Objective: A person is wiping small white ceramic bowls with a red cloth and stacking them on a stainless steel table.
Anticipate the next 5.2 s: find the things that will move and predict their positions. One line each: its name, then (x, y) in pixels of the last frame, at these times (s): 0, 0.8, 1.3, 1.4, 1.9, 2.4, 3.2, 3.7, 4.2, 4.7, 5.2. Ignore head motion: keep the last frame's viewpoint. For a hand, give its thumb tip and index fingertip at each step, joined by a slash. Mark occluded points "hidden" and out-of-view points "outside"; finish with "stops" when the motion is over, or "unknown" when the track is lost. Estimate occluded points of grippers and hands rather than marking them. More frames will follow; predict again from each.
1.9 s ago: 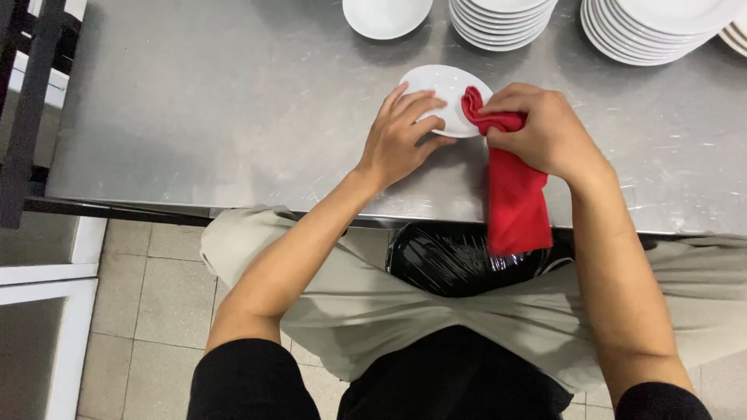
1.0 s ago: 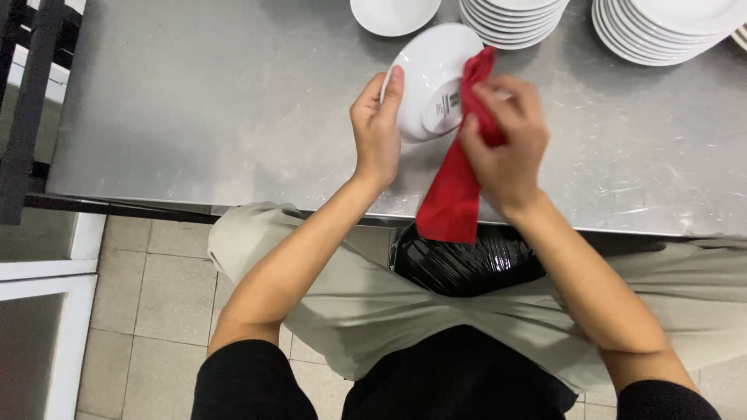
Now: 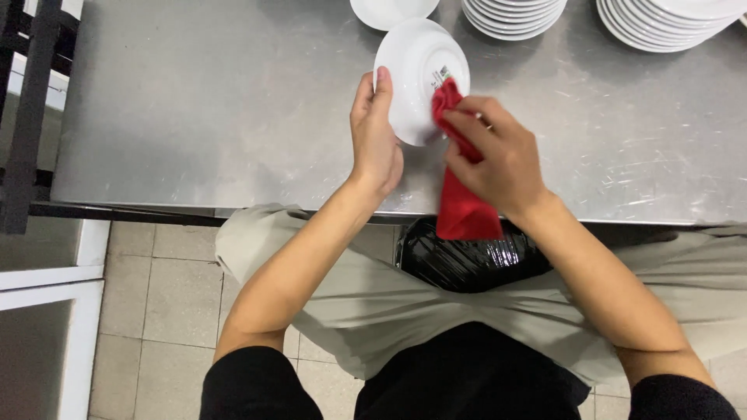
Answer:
red cloth: (463, 175) (432, 168) (425, 151) (432, 136) (432, 157) (442, 160) (447, 132) (464, 111) (475, 93) (464, 90) (467, 104)
small white bowl: (421, 82) (392, 60) (405, 57) (402, 64) outside outside outside hidden hidden hidden hidden
small white bowl: (393, 6) (393, 6) (393, 6) (393, 6) (393, 6) (393, 6) (393, 6) (393, 6) (393, 6) (403, 1) (410, 51)
stack of white bowls: (512, 14) (512, 14) (512, 14) (512, 14) (512, 14) (512, 14) outside outside outside outside outside
left hand: (378, 75)/(401, 70) (341, 62)/(359, 43) (366, 58)/(384, 46) (373, 55)/(394, 49) (419, 15)/outside outside (532, 24)/outside (540, 10)/outside outside (409, 57)/(402, 32) (416, 93)/(406, 83)
right hand: (453, 143)/(445, 116) (431, 129)/(431, 97) (403, 93)/(385, 70) (410, 83)/(391, 58) (426, 99)/(418, 82) (432, 90)/(429, 79) (479, 51)/(476, 44) (486, 40)/(488, 35) (490, 23)/(497, 17) (495, 26)/(500, 2) (495, 43)/(493, 25)

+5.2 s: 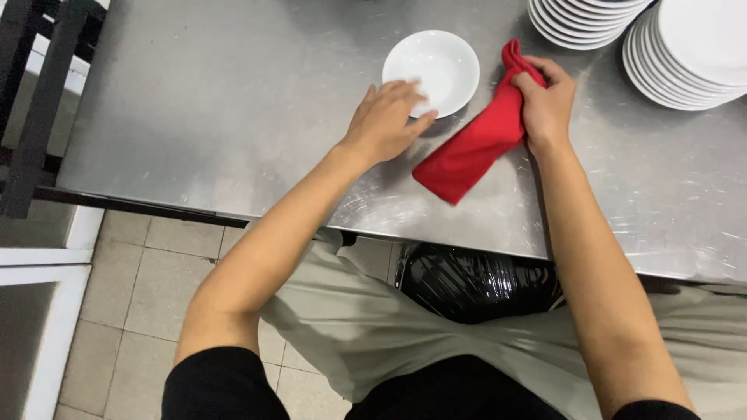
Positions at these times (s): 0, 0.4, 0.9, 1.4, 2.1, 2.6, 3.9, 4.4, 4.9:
red cloth: (481, 134) (466, 165) (474, 207) (492, 230) (528, 227) (537, 275) (538, 286) (517, 249) (547, 232)
small white bowl: (431, 73) (440, 81) (446, 116) (412, 149) (493, 148) (483, 134) (493, 135) (516, 148) (522, 152)
left hand: (431, 117)/(422, 104) (412, 110)/(395, 65) (397, 123)/(408, 97) (381, 136)/(416, 122) (436, 135)/(483, 107) (425, 125)/(467, 96) (439, 129)/(474, 99) (457, 134)/(504, 119) (474, 127)/(520, 108)
right hand: (517, 78)/(517, 60) (496, 112)/(498, 88) (502, 163)/(505, 130) (502, 202)/(507, 160) (527, 185)/(531, 135) (545, 197)/(526, 158) (525, 230)/(493, 207) (518, 210)/(493, 165) (534, 181)/(516, 144)

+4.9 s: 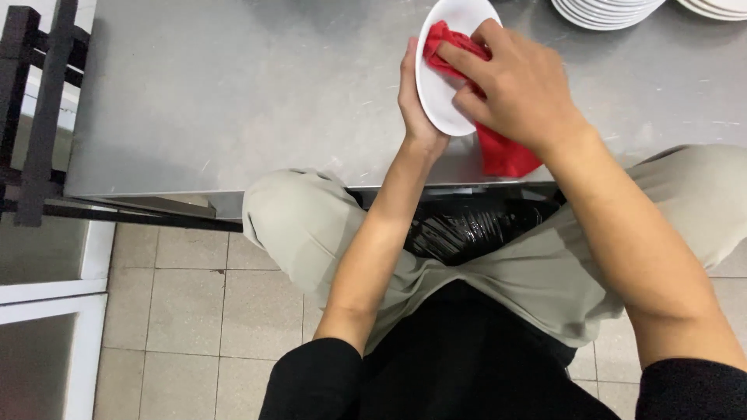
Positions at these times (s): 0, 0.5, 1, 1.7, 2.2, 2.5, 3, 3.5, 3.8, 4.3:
red cloth: (488, 123) (491, 175) (479, 141) (502, 100) (487, 121) (482, 135) (488, 146) (488, 148) (488, 126) (486, 120)
small white bowl: (458, 64) (426, 56) (447, 56) (459, 50) (436, 55) (431, 53) (426, 55) (428, 56) (437, 53) (451, 54)
left hand: (410, 50)/(448, 27) (395, 67)/(395, 19) (446, 66)/(424, 17) (402, 48)/(434, 28) (395, 51)/(419, 36) (393, 50)/(413, 33) (391, 52)/(411, 37) (396, 48)/(416, 32) (415, 48)/(429, 30) (421, 48)/(446, 43)
right hand: (467, 80)/(442, 46) (472, 112)/(434, 98) (450, 81)/(441, 58) (520, 5)/outside (473, 54)/(477, 35) (454, 81)/(448, 64) (454, 88)/(450, 74) (457, 93)/(453, 79) (481, 57)/(484, 42) (475, 48)/(474, 24)

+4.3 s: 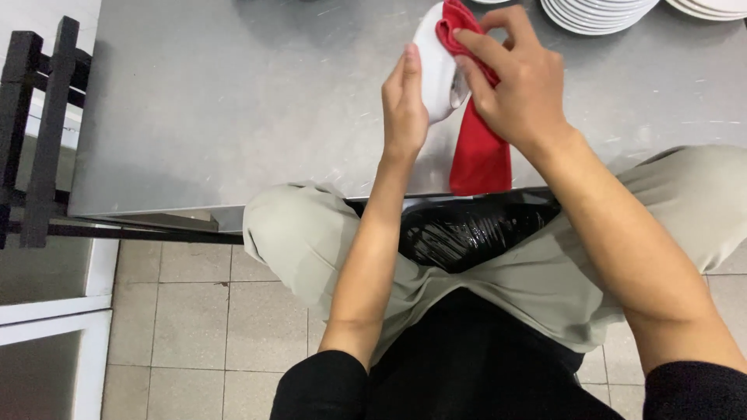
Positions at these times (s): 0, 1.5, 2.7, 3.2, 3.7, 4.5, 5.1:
red cloth: (477, 126) (464, 130) (458, 144) (456, 131) (461, 116) (458, 77) (451, 37)
small white bowl: (441, 63) (447, 80) hidden hidden hidden hidden hidden
left hand: (411, 59)/(437, 52) (408, 63)/(451, 80) unknown
right hand: (464, 56)/(461, 34) (449, 71)/(444, 54) (439, 79)/(442, 70) (456, 60)/(453, 54) (469, 44)/(468, 37) outside outside

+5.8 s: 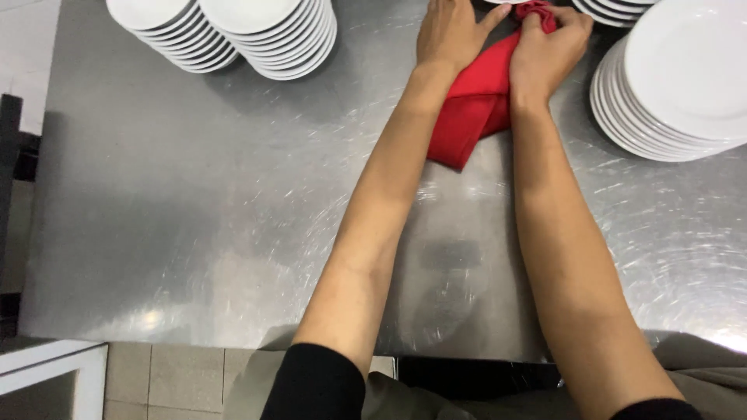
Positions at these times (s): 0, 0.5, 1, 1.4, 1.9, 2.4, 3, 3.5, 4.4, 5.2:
red cloth: (476, 96) (483, 86) (495, 125) (424, 124) (389, 123) (384, 210) (395, 205) (464, 231) (513, 249) (496, 225)
stack of white bowls: (277, 34) (277, 34) (277, 34) (292, 34) (304, 52) (270, 140) (242, 185) stops
small white bowl: (250, 8) (250, 8) (250, 8) (250, 8) (244, 59) (238, 113) (208, 140) (204, 145) (424, 166) (449, 170)
right hand: (537, 17)/(540, 14) outside (520, 32)/(525, 22) (437, 34)/(440, 16) (370, 40)/(355, 14) (346, 137)/(331, 102) (376, 131)/(370, 93) (449, 159)/(441, 112) (489, 178)/(483, 146) (453, 181)/(443, 117)

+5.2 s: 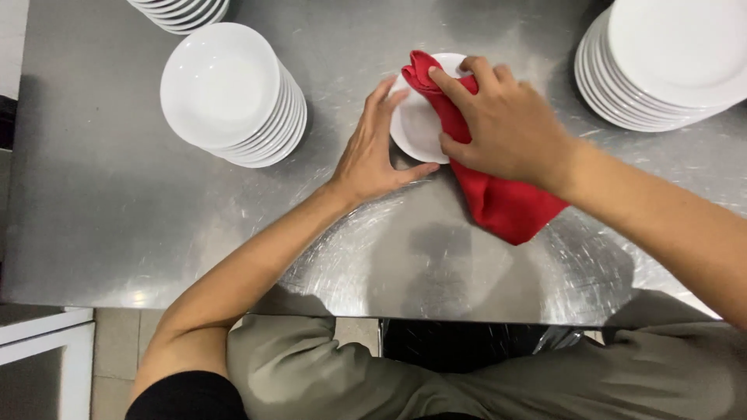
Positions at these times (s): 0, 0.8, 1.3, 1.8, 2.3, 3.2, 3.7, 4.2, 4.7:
red cloth: (484, 175) (486, 161) (501, 154) (498, 159) (512, 168) (477, 174) (487, 159) (523, 162) (503, 173)
left hand: (439, 171)/(406, 90) (441, 163)/(383, 78) (441, 162)/(390, 73) (443, 164)/(389, 77) (443, 163)/(391, 77) (442, 165)/(393, 80) stops
right hand: (445, 133)/(438, 66) (441, 133)/(415, 100) (464, 102)/(463, 92) (461, 121)/(467, 113) (467, 121)/(479, 113) (425, 136)/(433, 125) (446, 116)/(458, 98) (471, 133)/(485, 116) (452, 158)/(461, 152)

